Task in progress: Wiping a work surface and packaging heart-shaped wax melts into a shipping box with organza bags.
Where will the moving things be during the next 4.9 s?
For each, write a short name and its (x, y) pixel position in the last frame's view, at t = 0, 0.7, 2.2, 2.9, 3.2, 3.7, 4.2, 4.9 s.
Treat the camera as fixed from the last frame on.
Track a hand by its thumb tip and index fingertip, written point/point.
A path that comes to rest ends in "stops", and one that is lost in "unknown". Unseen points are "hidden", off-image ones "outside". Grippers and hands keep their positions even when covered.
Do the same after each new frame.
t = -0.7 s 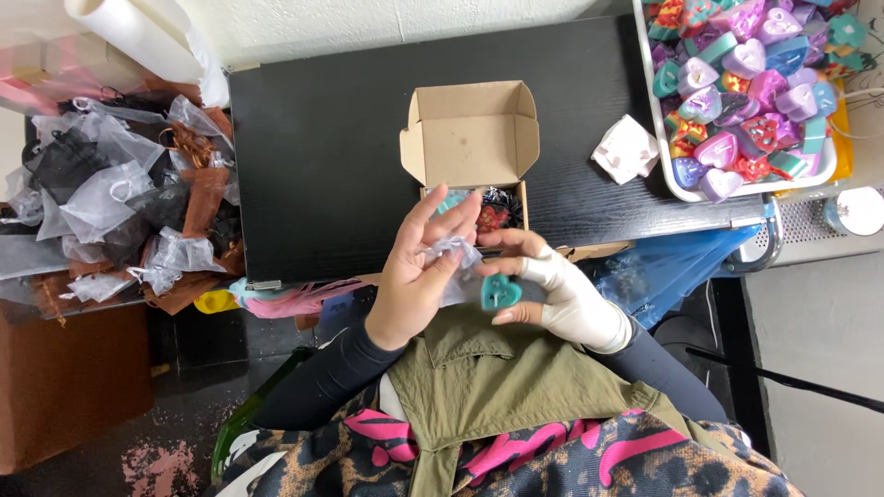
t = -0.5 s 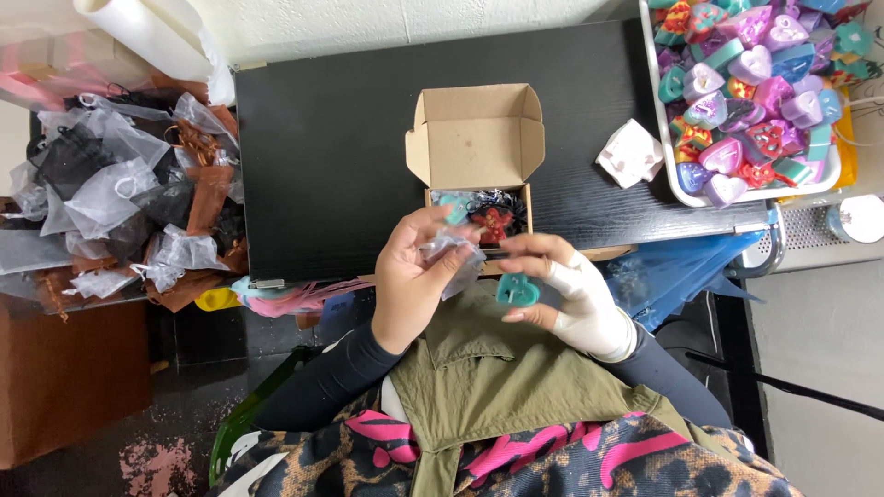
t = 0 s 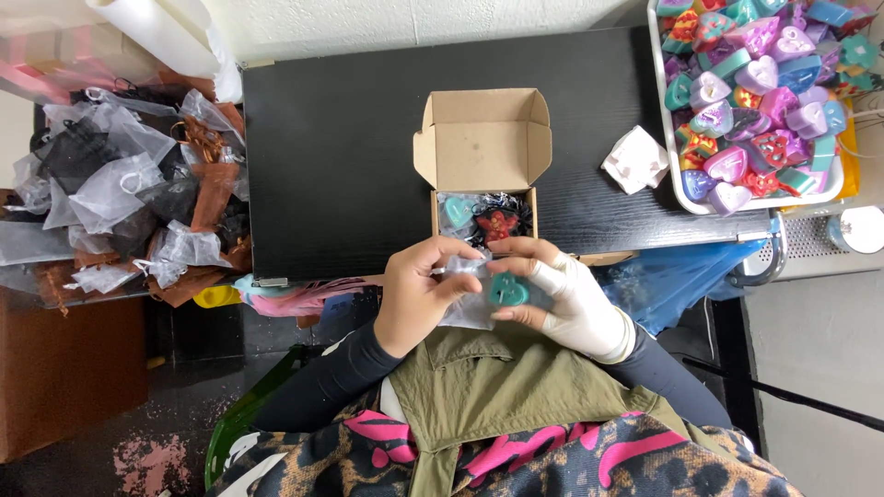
sheer white organza bag: (466, 293) (473, 282) (492, 316) (439, 231) (351, 194) (342, 227) stops
teal heart-shaped wax melt: (507, 290) (513, 315) hidden hidden hidden hidden hidden hidden
small cardboard shipping box: (483, 179) (483, 179) (483, 179) (483, 179) (483, 179) (501, 197) stops
left hand: (482, 286)/(474, 257) (496, 310)/(465, 242) (490, 310)/(467, 289) (455, 247)/(423, 169) (377, 209)/(322, 147) (501, 287)/(432, 173) (497, 273)/(416, 180) (497, 278)/(428, 186)
right hand: (500, 323)/(493, 269) (507, 350)/(495, 298) (517, 310)/(534, 293) (596, 264)/(610, 252) (631, 208)/(656, 176) (557, 224)/(573, 164) (553, 258)/(573, 229) (524, 278)/(542, 263)

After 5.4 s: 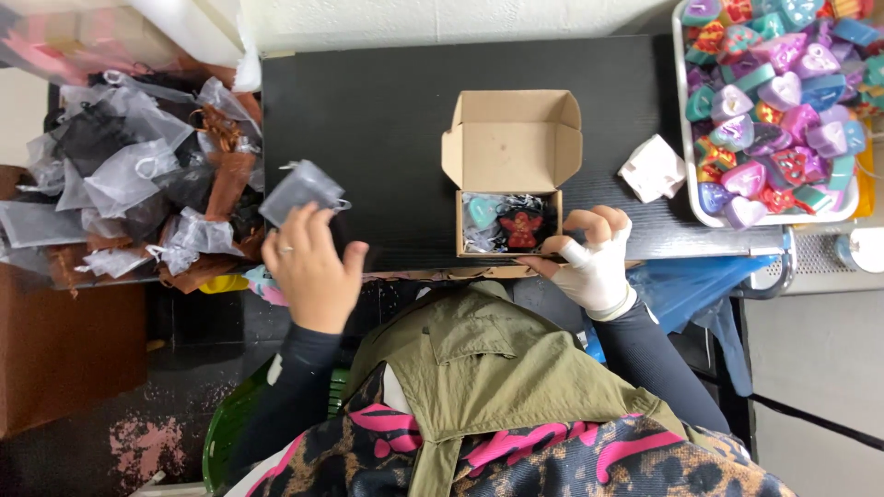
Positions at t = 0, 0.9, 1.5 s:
sheer white organza bag: (301, 196) (279, 212) (279, 212)
small cardboard shipping box: (511, 179) (511, 179) (507, 226)
left hand: (364, 237)/(327, 212) (459, 262)/(397, 154) (478, 268)/(463, 193)
right hand: (523, 264)/(548, 251) (626, 194)/(602, 149) (553, 301)/(568, 188)

